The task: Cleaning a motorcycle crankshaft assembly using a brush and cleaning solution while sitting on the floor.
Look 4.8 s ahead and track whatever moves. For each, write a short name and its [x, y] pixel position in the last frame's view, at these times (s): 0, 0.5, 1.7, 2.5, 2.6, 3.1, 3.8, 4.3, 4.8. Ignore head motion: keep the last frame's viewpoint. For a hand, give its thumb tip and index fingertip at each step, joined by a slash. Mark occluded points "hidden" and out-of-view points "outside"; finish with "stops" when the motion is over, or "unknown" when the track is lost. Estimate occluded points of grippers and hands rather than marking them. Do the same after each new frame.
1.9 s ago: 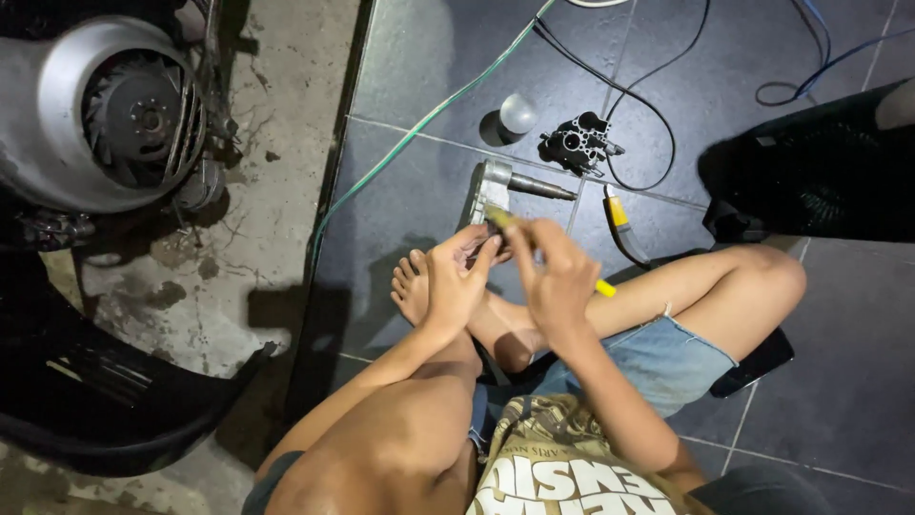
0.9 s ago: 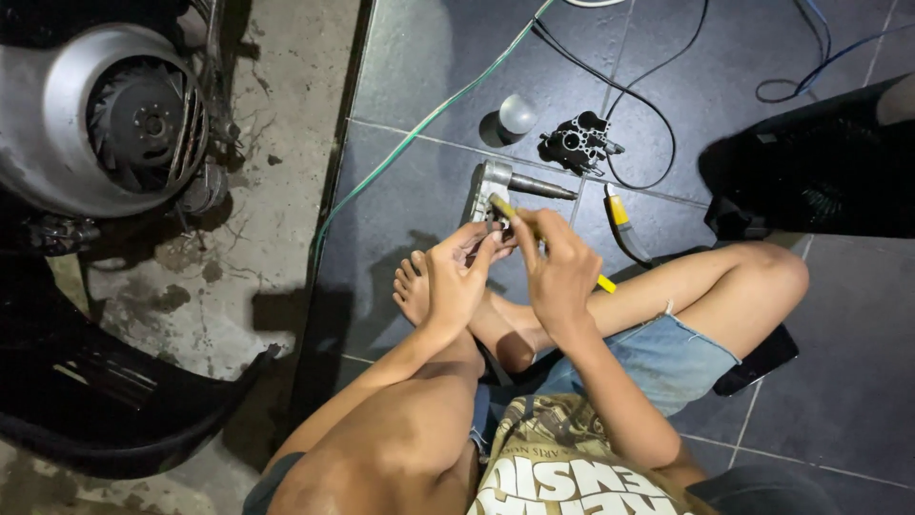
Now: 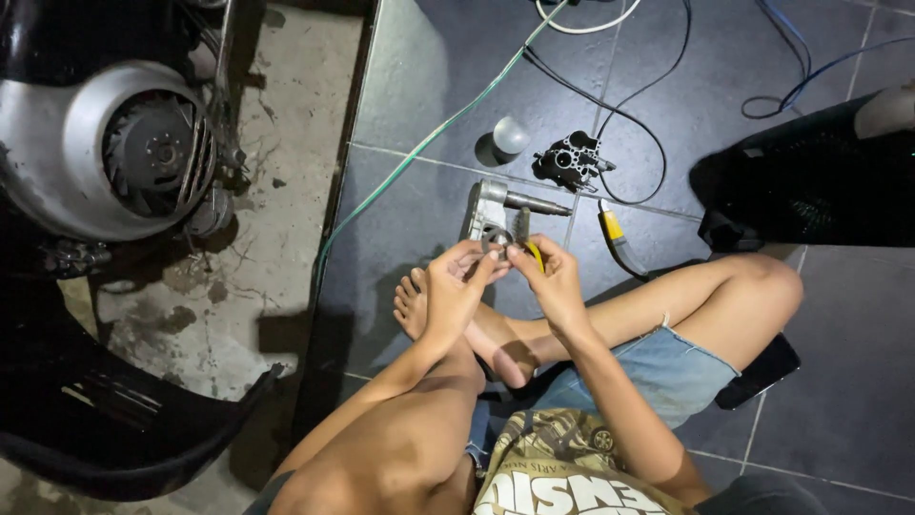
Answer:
yellow-handled wire brush: [535, 252] [543, 259] [525, 264] [522, 278] [522, 265] [520, 275] [527, 264] [527, 265] [519, 262]
flat metal washer: [496, 242] [511, 271] [495, 255] [494, 260] [493, 257] [490, 257] [488, 251] stops
left hand: [493, 255]/[498, 248] [517, 279]/[517, 274] [498, 264]/[499, 264] [485, 265]/[486, 270] [497, 266]/[495, 264] [486, 264]/[487, 262] [492, 264]/[494, 261] [498, 258]/[501, 259] [491, 261]/[489, 262]
right hand: [506, 251]/[510, 248] [529, 269]/[524, 266] [515, 263]/[509, 255] [505, 270]/[499, 265] [510, 262]/[503, 258] [502, 270]/[496, 265] [516, 257]/[510, 253] [514, 260]/[506, 252] [507, 255]/[501, 252]

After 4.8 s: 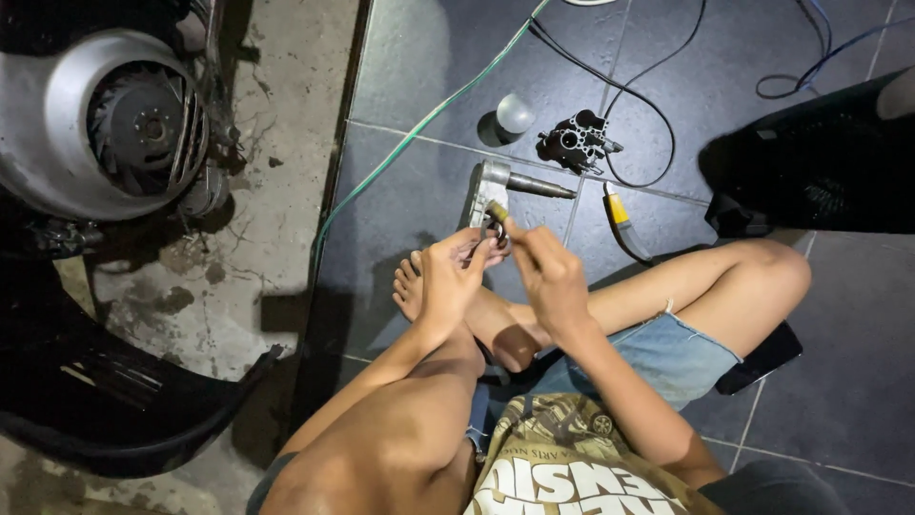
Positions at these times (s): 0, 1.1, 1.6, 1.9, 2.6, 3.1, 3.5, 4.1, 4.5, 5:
yellow-handled wire brush: [526, 246] [524, 253] [522, 262] [530, 251] [529, 255] [575, 208] [548, 230] [548, 246] [532, 243] [567, 226]
flat metal washer: [492, 233] [492, 239] [498, 229] [495, 234] [495, 236] [495, 229] [505, 232] [499, 229] [500, 232] [514, 231]
left hand: [497, 245]/[495, 246] [494, 245]/[489, 245] [490, 247]/[489, 245] [503, 246]/[499, 248] [498, 247]/[495, 243] [493, 241]/[501, 239] [504, 242]/[509, 238] [493, 235]/[499, 240] [504, 240]/[504, 240] [513, 239]/[514, 240]
right hand: [513, 239]/[507, 235] [512, 249]/[507, 246] [505, 258]/[500, 249] [513, 245]/[507, 237] [510, 246]/[507, 240] [571, 195]/[566, 176] [520, 229]/[518, 226] [539, 230]/[546, 195] [517, 233]/[507, 221] [535, 222]/[559, 190]

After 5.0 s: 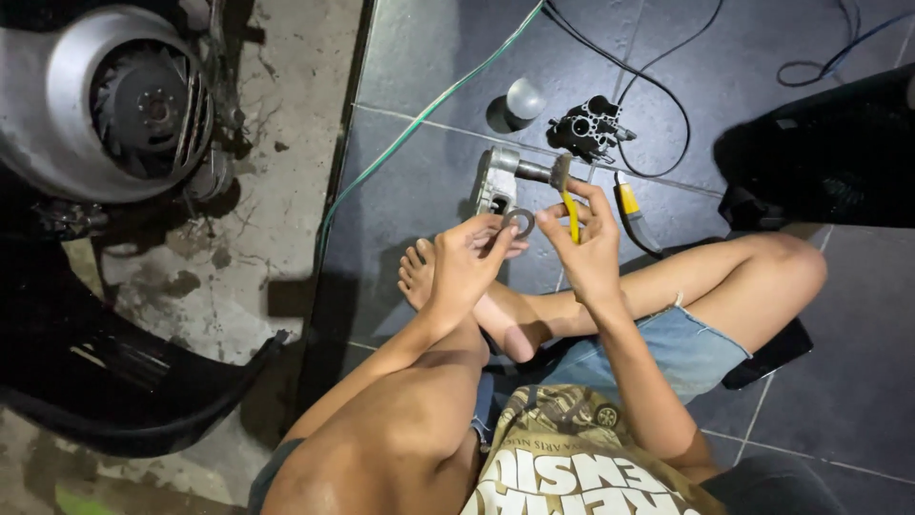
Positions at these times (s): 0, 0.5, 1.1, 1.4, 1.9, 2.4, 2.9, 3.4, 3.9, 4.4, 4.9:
yellow-handled wire brush: [573, 217] [568, 222] [545, 241] [543, 247] [549, 239] [543, 245] [563, 240] [556, 242] [545, 253] stops
left hand: [518, 231]/[519, 231] [523, 237]/[521, 233] [515, 230]/[512, 254] [507, 237]/[505, 249] [509, 238]/[509, 252] [511, 239]/[509, 255] [510, 235]/[508, 253] [519, 242]/[513, 259] [506, 246]/[500, 262] [510, 247]/[505, 260] [512, 246]/[513, 261]
right hand: [541, 214]/[566, 180] [539, 214]/[565, 187] [522, 235]/[522, 229] [520, 237]/[519, 234] [529, 225]/[525, 221] [520, 236]/[520, 234] [549, 226]/[546, 224] [536, 231]/[535, 231] [529, 245]/[529, 248] [520, 252]/[522, 252] [522, 250]/[525, 252]

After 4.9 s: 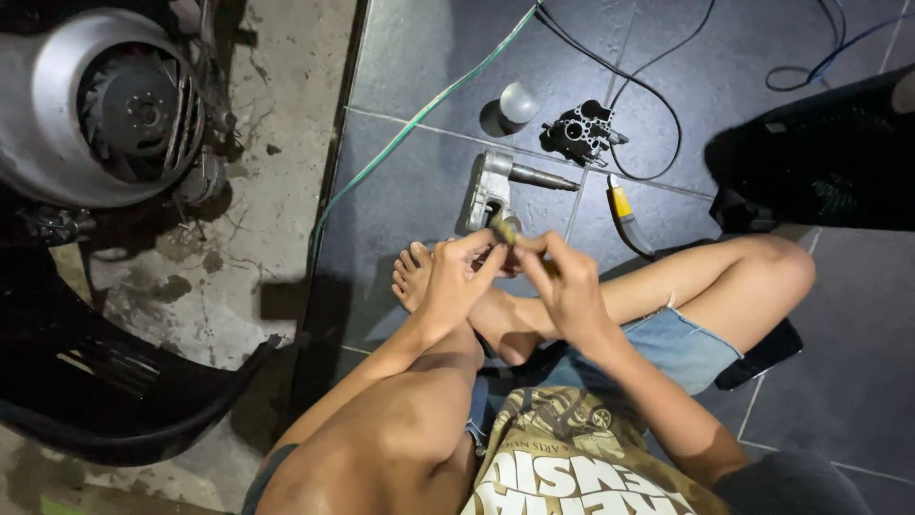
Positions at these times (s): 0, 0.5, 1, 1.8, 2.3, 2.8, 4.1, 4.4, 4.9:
right hand: [519, 252]/[522, 254] [529, 241]/[529, 241] [526, 237]/[524, 235] [518, 262]/[520, 260] [516, 255]/[518, 255] [519, 252]/[521, 252] [516, 256]/[517, 256] [520, 258]/[520, 258] [528, 254]/[528, 258]

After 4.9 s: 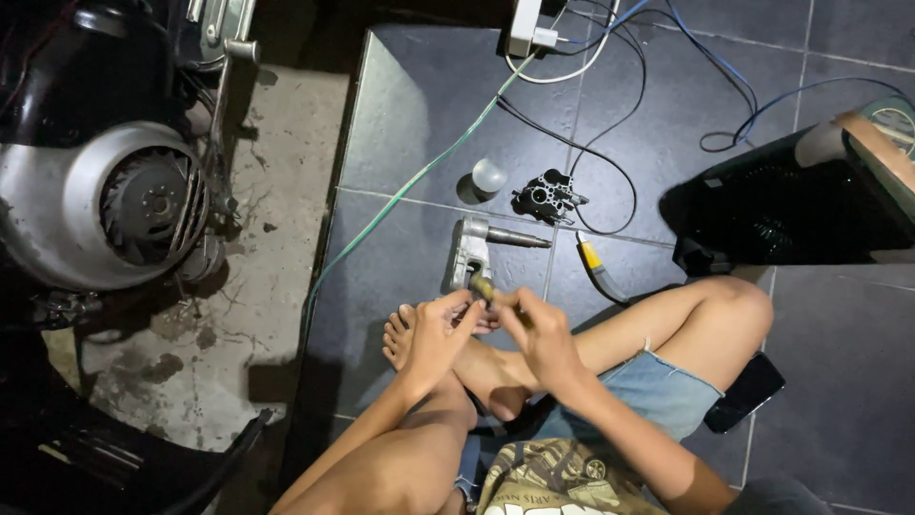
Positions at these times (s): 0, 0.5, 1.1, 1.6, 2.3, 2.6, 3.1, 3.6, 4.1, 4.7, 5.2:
yellow-handled wire brush: [518, 316] [515, 300] [509, 310] [508, 314] [530, 295] [520, 312] [522, 306] [525, 308] [528, 304] [519, 315] [520, 305]
left hand: [477, 303]/[474, 324] [478, 304]/[472, 320] [475, 305]/[471, 319] [473, 304]/[465, 318] [485, 295]/[479, 311] [484, 300]/[480, 310] [487, 300]/[482, 311] [485, 304]/[482, 312] [496, 307]/[487, 309] [480, 305]/[475, 310] [484, 304]/[475, 308]
right hand: [497, 307]/[498, 311] [499, 297]/[500, 297] [488, 305]/[489, 305] [486, 310]/[488, 308] [513, 291]/[512, 289] [499, 308]/[499, 305] [504, 299]/[504, 301] [506, 304]/[505, 303] [511, 299]/[509, 298] [502, 311]/[500, 309] [501, 300]/[503, 300]

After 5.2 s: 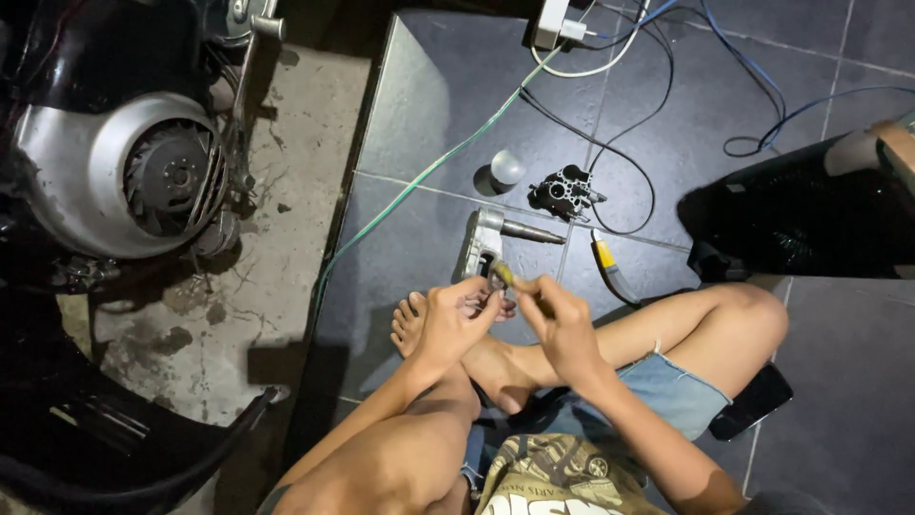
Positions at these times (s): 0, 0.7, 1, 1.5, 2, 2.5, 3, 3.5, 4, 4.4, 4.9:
yellow-handled wire brush: [538, 300] [535, 298] [533, 303] [529, 310] [532, 306] [533, 291] [567, 258] [550, 279] [557, 278] [555, 271] [522, 299]
flat metal washer: [497, 280] [496, 282] [498, 279] [500, 277] [501, 273] [493, 281] [497, 279] [504, 280] [512, 288] [507, 290] [470, 264]
left hand: [501, 298]/[492, 302] [500, 300]/[493, 301] [497, 299]/[490, 303] [497, 300]/[486, 307] [498, 297]/[493, 299] [502, 301]/[497, 300] [508, 299]/[501, 304] [505, 293]/[503, 305] [465, 267]/[492, 266] [492, 299]/[494, 294] [460, 273]/[463, 276]
right hand: [519, 295]/[521, 295] [517, 291]/[516, 290] [515, 297]/[514, 299] [507, 304]/[506, 305] [510, 298]/[511, 301] [514, 287]/[513, 285] [556, 249]/[559, 249] [526, 283]/[563, 234] [529, 287]/[567, 239] [531, 286]/[561, 232] [515, 295]/[507, 267]

